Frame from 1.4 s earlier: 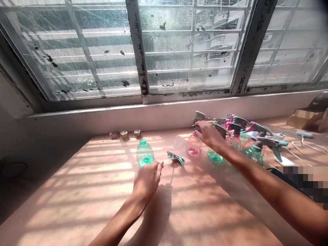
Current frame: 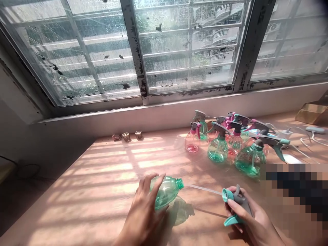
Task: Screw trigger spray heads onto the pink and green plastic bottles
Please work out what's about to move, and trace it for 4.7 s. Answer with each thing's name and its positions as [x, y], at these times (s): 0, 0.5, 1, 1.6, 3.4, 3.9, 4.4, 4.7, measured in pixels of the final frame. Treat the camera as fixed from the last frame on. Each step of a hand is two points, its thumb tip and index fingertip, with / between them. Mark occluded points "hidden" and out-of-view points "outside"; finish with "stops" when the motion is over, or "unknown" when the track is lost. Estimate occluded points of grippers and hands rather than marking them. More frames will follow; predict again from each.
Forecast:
green plastic bottle: [165, 191] [177, 199] [192, 210] [196, 213] [192, 213] [195, 209] [194, 211] [193, 213]
teal and grey trigger spray head: [235, 204] [227, 218] [231, 220] [236, 220] [236, 225] [239, 224] [238, 224] [236, 227]
right hand: [226, 196]/[227, 192] [222, 221]/[211, 207] [223, 223]/[216, 210] [224, 219]/[221, 210] [223, 229]/[218, 219] [227, 228]/[222, 217] [225, 230]/[220, 220] [223, 233]/[220, 223]

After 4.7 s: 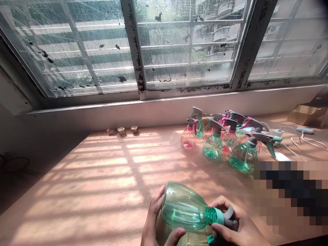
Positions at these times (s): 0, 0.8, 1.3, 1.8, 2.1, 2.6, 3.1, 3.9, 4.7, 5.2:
left hand: [179, 227]/[167, 196] [181, 228]/[167, 194] [178, 229]/[167, 195] [180, 229]/[168, 196] [176, 221]/[168, 196] [174, 220]/[168, 197] [175, 220]/[167, 195] [175, 227]/[166, 202] [174, 221]/[167, 196] [177, 224]/[167, 198]
right hand: [213, 226]/[210, 216] [213, 222]/[209, 214] [214, 222]/[211, 213] [215, 218]/[212, 209] [215, 217]/[212, 208] [216, 219]/[212, 209] [216, 220]/[213, 211] stops

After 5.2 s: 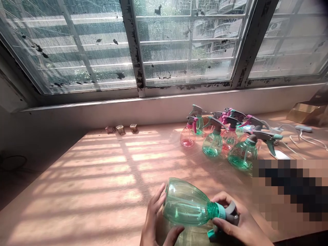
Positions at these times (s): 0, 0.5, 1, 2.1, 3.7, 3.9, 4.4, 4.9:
left hand: [176, 222]/[167, 196] [174, 218]/[168, 194] [172, 217]/[168, 191] [173, 216]/[168, 195] [170, 217]/[167, 194] [182, 233]/[166, 194] [180, 230]/[167, 196] [179, 226]/[167, 197]

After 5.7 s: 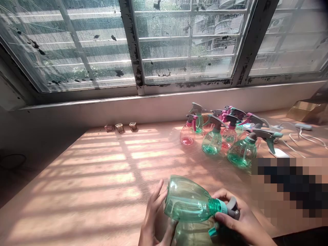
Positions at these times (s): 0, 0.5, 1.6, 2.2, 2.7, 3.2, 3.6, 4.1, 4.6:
left hand: [175, 216]/[167, 191] [175, 219]/[167, 194] [176, 220]/[166, 189] [177, 227]/[166, 199] [179, 229]/[165, 197] [176, 225]/[165, 198] [178, 224]/[167, 195] stops
right hand: [216, 214]/[213, 207] [217, 214]/[213, 207] [214, 214]/[212, 206] [214, 218]/[212, 210] [213, 217]/[211, 208] [211, 219]/[210, 208] [214, 216]/[211, 206] [213, 215]/[210, 207] [214, 212]/[211, 203]

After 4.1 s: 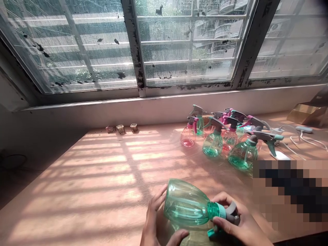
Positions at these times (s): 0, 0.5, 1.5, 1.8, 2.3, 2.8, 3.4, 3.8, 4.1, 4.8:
left hand: [180, 227]/[167, 195] [179, 227]/[168, 197] [178, 224]/[169, 195] [174, 219]/[170, 197] [177, 223]/[169, 196] [175, 221]/[168, 195] [171, 218]/[169, 198] [175, 221]/[168, 199] [180, 229]/[169, 202] [177, 223]/[170, 198]

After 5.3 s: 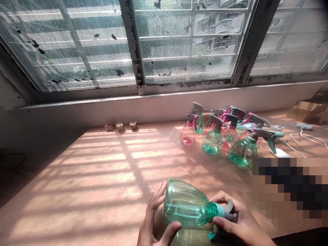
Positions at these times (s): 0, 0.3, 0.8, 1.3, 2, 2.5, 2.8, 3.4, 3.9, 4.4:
teal and grey trigger spray head: [227, 213] [227, 210] [227, 209] [228, 212] [228, 210] [230, 209] [229, 211] [230, 219] [230, 212] [229, 209]
left hand: [175, 223]/[167, 197] [182, 230]/[168, 198] [179, 227]/[169, 197] [177, 233]/[169, 199] [175, 221]/[170, 197] [173, 220]/[171, 201] [178, 234]/[170, 201] [174, 229]/[169, 198] [179, 236]/[171, 197] [182, 239]/[170, 196]
right hand: [213, 220]/[210, 212] [213, 213]/[212, 210] [214, 208]/[212, 208] [217, 212]/[212, 208] [217, 210]/[213, 207] [218, 209]/[213, 208] [217, 211]/[213, 210] [221, 229]/[215, 215] [218, 216]/[213, 207] [217, 211]/[211, 202]

